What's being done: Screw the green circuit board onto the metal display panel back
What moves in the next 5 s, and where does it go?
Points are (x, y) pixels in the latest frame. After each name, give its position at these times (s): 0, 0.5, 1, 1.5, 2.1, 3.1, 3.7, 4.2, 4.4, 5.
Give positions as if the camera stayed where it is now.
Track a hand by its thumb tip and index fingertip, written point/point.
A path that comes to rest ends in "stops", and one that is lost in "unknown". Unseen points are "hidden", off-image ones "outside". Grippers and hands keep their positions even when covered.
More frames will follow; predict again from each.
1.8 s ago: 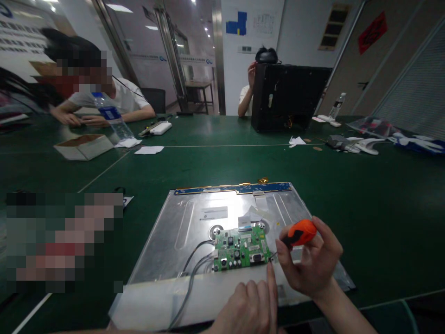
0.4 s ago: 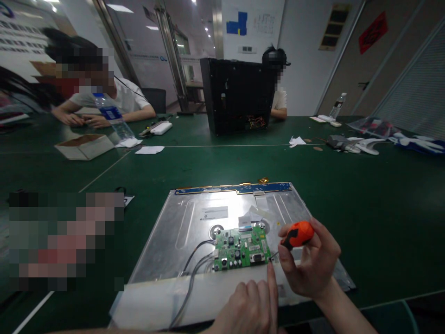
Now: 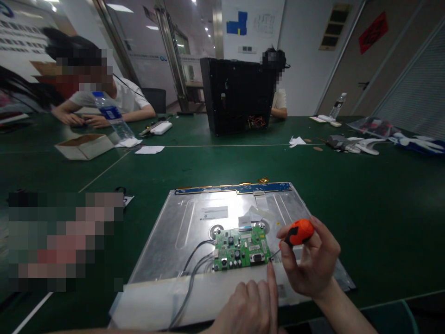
left hand: (294, 322)/(270, 270) (294, 322)/(271, 268) (292, 322)/(268, 275) (292, 326)/(270, 271) (295, 323)/(267, 276) (295, 322)/(267, 279) (293, 323)/(268, 275) (293, 320)/(268, 276) (294, 322)/(270, 272) (291, 322)/(270, 272)

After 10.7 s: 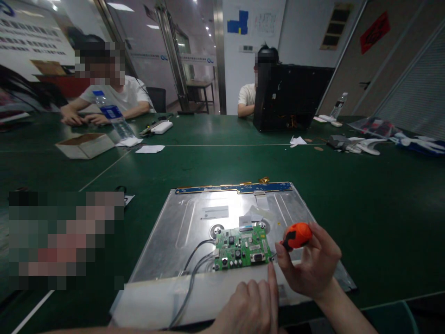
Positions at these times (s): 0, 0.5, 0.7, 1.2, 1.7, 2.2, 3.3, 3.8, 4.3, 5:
left hand: (293, 321)/(269, 277) (296, 320)/(269, 280) (296, 320)/(269, 274) (294, 323)/(270, 272) (295, 322)/(270, 274) (296, 323)/(268, 275) (293, 324)/(268, 276) (296, 323)/(270, 271) stops
right hand: (278, 246)/(310, 228) (283, 254)/(314, 226) (285, 254)/(312, 227) (282, 245)/(317, 226) (286, 250)/(314, 225) (285, 248)/(317, 224) (285, 248)/(317, 226) (282, 246)/(315, 226) (279, 242)/(312, 222) (283, 246)/(310, 223)

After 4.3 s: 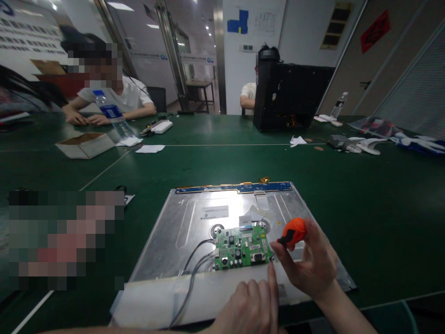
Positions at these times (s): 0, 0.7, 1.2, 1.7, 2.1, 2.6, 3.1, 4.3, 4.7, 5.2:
orange and black screwdriver: (290, 235) (294, 235) (293, 233) (301, 238) (294, 236) (297, 238) (293, 236) (296, 237) (294, 235) (297, 240)
right hand: (279, 242)/(312, 222) (283, 246)/(310, 223) (286, 247)/(315, 222) (288, 241)/(325, 230) (287, 242)/(313, 221) (289, 247)/(319, 225) (284, 242)/(310, 219) (281, 246)/(315, 223) (287, 243)/(315, 218) (283, 244)/(315, 225)

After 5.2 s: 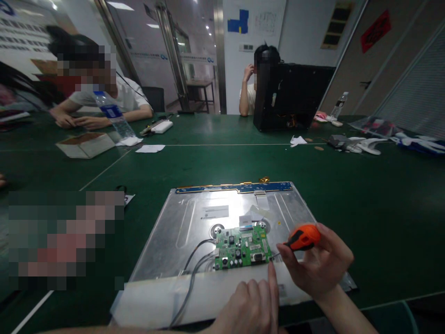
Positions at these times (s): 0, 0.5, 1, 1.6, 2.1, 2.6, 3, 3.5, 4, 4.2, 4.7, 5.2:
right hand: (283, 244)/(315, 225) (285, 245)/(314, 225) (282, 245)/(319, 226) (286, 244)/(319, 224) (286, 247)/(309, 222) (280, 243)/(317, 223) (283, 241)/(312, 216) (292, 248)/(318, 221) (283, 245)/(313, 219) (283, 241)/(316, 217) (288, 247)/(314, 225) (290, 250)/(318, 225)

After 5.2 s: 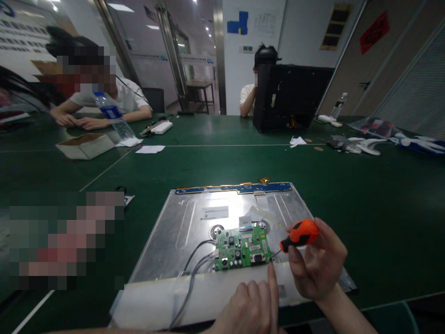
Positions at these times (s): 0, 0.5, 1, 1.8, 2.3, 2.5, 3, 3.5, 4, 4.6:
right hand: (290, 250)/(317, 225) (281, 242)/(313, 220) (289, 249)/(317, 227) (285, 245)/(316, 223) (281, 245)/(315, 227) (282, 245)/(311, 222) (289, 249)/(317, 223) (279, 245)/(311, 220) (283, 246)/(309, 222) (285, 252)/(312, 221)

